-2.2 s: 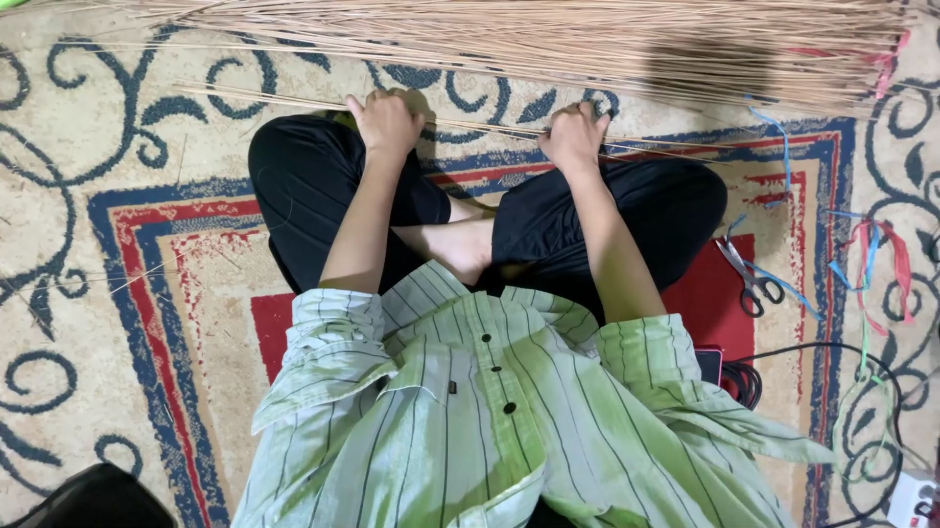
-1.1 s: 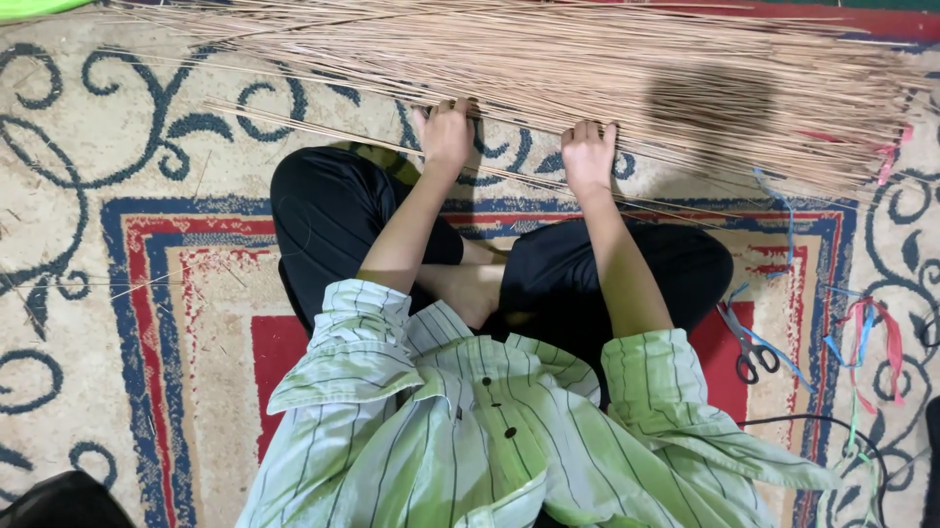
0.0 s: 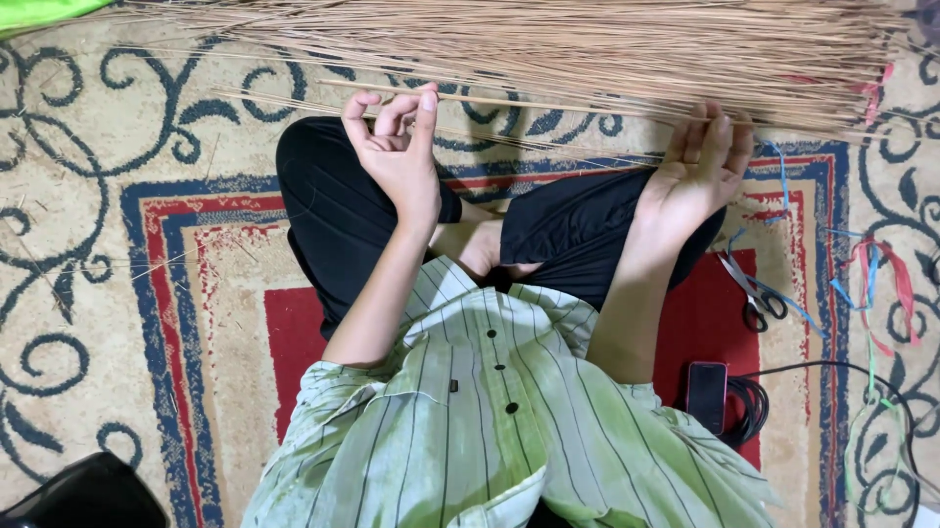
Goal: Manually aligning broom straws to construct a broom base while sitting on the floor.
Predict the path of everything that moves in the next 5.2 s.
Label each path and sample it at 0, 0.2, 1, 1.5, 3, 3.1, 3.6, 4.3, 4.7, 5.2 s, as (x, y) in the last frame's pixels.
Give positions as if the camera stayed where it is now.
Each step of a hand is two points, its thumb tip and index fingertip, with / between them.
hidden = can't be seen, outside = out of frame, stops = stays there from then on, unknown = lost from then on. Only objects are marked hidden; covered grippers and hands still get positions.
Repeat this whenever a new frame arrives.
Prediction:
long thin tan broom straw: (624, 113) (626, 118) (562, 103) (591, 123) (543, 128) (535, 130) (522, 134) (519, 137) (521, 134) (532, 139)
left hand: (427, 99)/(381, 101) (467, 106)/(420, 103) (472, 83)/(460, 61) (510, 102)/(500, 79) (511, 123)/(512, 104) (496, 123)/(497, 96) (469, 133)/(467, 90) (485, 144)/(487, 122) (491, 128)/(489, 119) (452, 113)/(458, 120)
right hand: (723, 127)/(740, 120) (725, 135)/(736, 128) (658, 127)/(661, 124) (655, 138)/(658, 135) (625, 143)/(626, 144) (637, 146)/(632, 142) (697, 157)/(692, 162) (684, 150)/(680, 149) (675, 154)/(672, 153) (649, 156)/(644, 150)

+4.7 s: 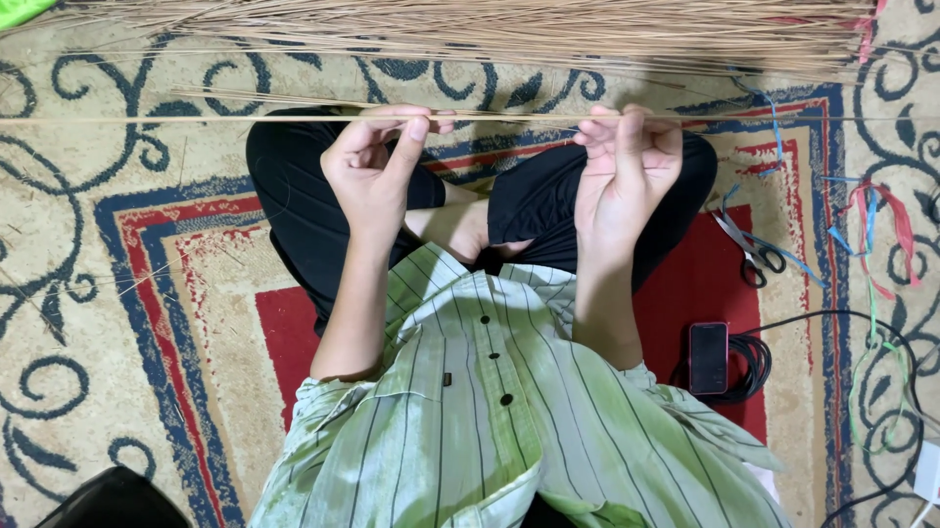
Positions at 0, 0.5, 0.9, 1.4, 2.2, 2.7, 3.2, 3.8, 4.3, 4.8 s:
left hand: (434, 117)/(430, 108) (393, 107)/(402, 113) (417, 105)/(429, 116) (438, 123)/(448, 113) (438, 119)/(439, 117) (444, 125)/(441, 113) (444, 124)/(445, 115) (448, 139)/(466, 130) (460, 140)/(452, 126) (437, 127)/(456, 128)
right hand: (636, 116)/(634, 116) (608, 122)/(604, 117) (624, 115)/(620, 110) (647, 108)/(644, 111) (631, 116)/(627, 116) (610, 111)/(605, 109) (615, 117)/(614, 117) (646, 115)/(651, 126) (649, 125)/(656, 130) (643, 121)/(648, 126)

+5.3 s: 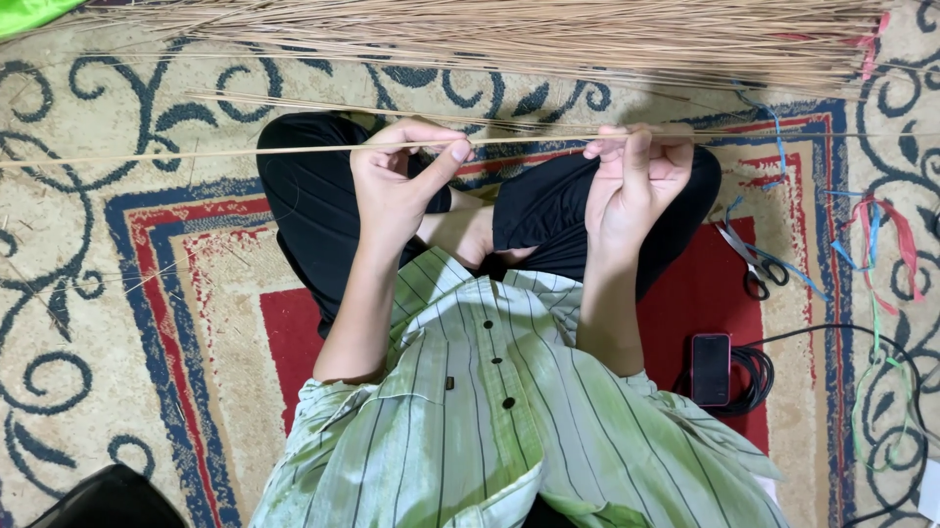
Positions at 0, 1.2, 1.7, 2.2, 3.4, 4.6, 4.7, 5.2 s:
left hand: (476, 146)/(467, 131) (479, 145)/(440, 148) (454, 144)/(458, 134) (484, 150)/(455, 142) (480, 149)/(453, 141) (452, 154)/(434, 150) (453, 155)/(435, 152) (399, 129)/(427, 162)
right hand: (642, 132)/(650, 137) (617, 140)/(630, 145) (627, 130)/(633, 136) (610, 137)/(620, 145) (615, 138)/(624, 144) (675, 148)/(681, 147) (678, 148)/(684, 147) (664, 145)/(667, 146)

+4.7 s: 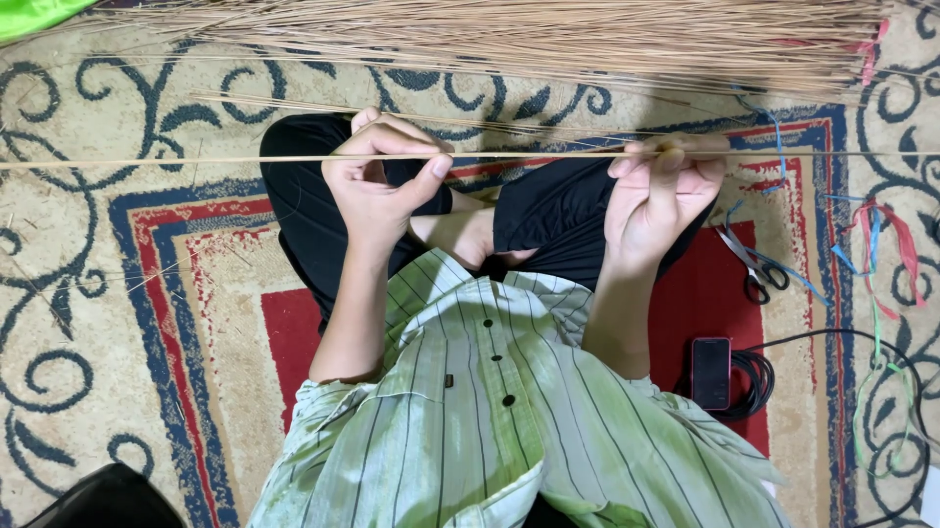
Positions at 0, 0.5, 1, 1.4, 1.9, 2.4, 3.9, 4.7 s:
long thin tan broom straw: (473, 154) (470, 158) (473, 151) (476, 155) (478, 161) (476, 160) (488, 135) (484, 125)
left hand: (456, 156)/(438, 152) (403, 129)/(430, 162) (463, 147)/(471, 148) (487, 160)/(471, 146) (482, 174)/(484, 158) (464, 167)/(477, 158) (454, 128)/(458, 124) (394, 114)/(398, 117)
right hand: (678, 150)/(684, 149) (664, 148)/(667, 149) (670, 144)/(675, 148) (657, 145)/(662, 150) (676, 143)/(678, 147) (674, 144)/(677, 148) (570, 133)/(565, 128) (651, 127)/(635, 126)

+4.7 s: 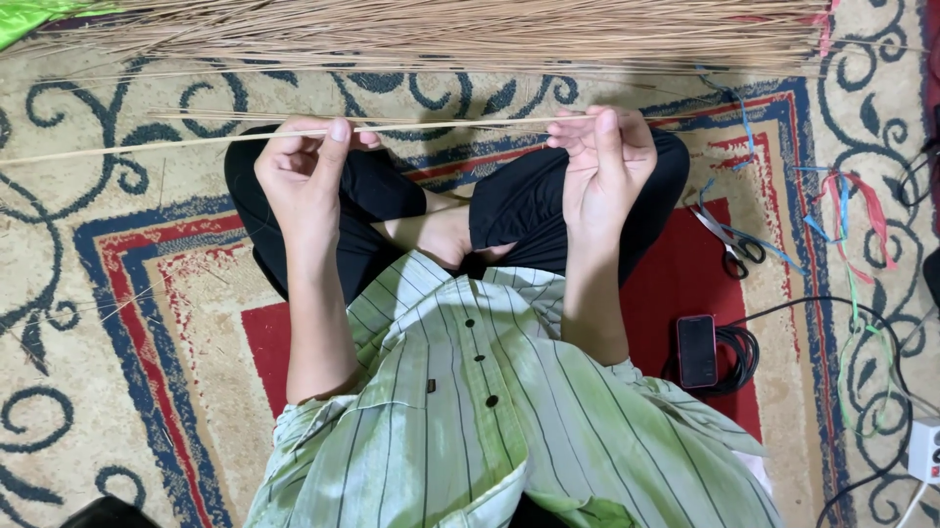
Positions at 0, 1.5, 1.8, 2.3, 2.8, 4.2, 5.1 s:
long thin tan broom straw: (441, 125) (429, 144) (431, 147) (431, 146) (431, 144) (416, 150) (423, 144)
left hand: (346, 119)/(352, 123) (379, 141)/(385, 149) (382, 147)/(391, 149) (391, 151)/(401, 145) (388, 146)/(395, 142) (395, 150)/(405, 149) (418, 147)/(425, 139)
right hand: (609, 114)/(594, 114) (646, 119)/(636, 125) (640, 126)/(637, 125) (612, 128)/(621, 128) (610, 122)/(611, 123) (480, 190)/(486, 198) (459, 240)/(471, 244)

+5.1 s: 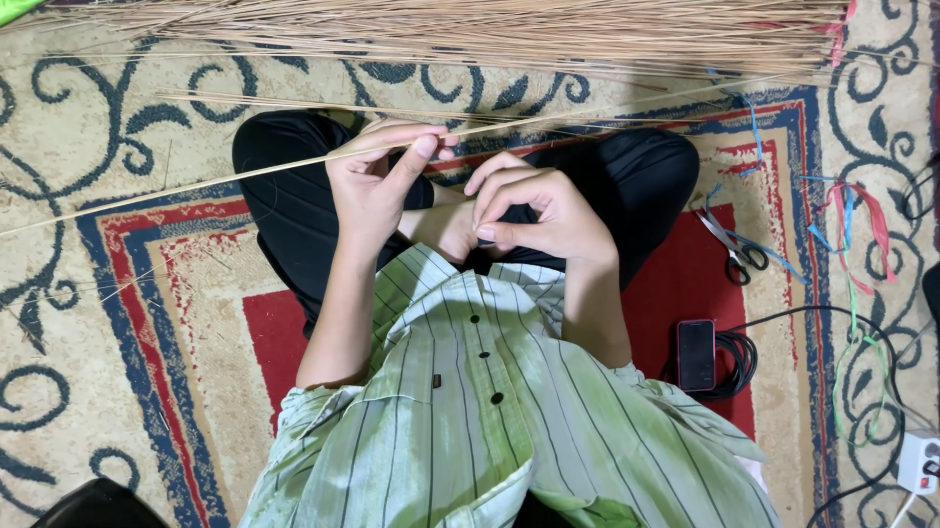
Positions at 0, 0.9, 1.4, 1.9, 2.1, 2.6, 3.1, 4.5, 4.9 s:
long thin tan broom straw: (441, 135) (445, 139) (459, 145) (458, 129) (460, 141) (462, 145) (469, 159) stops
left hand: (436, 138)/(443, 129) (447, 136)/(456, 127) (460, 149)/(468, 136) (427, 128)/(429, 118) (467, 143)/(475, 129) (473, 160)/(463, 132) (493, 167)/(484, 152) (462, 169)/(452, 152) (469, 155)/(460, 146)
right hand: (471, 233)/(483, 238) (467, 223)/(472, 237) (576, 129)/(562, 135) (601, 115)/(595, 123) (550, 132)/(544, 137) (591, 128)/(582, 134) (570, 148)/(561, 154) (591, 145)/(581, 153) (585, 158)/(575, 163)

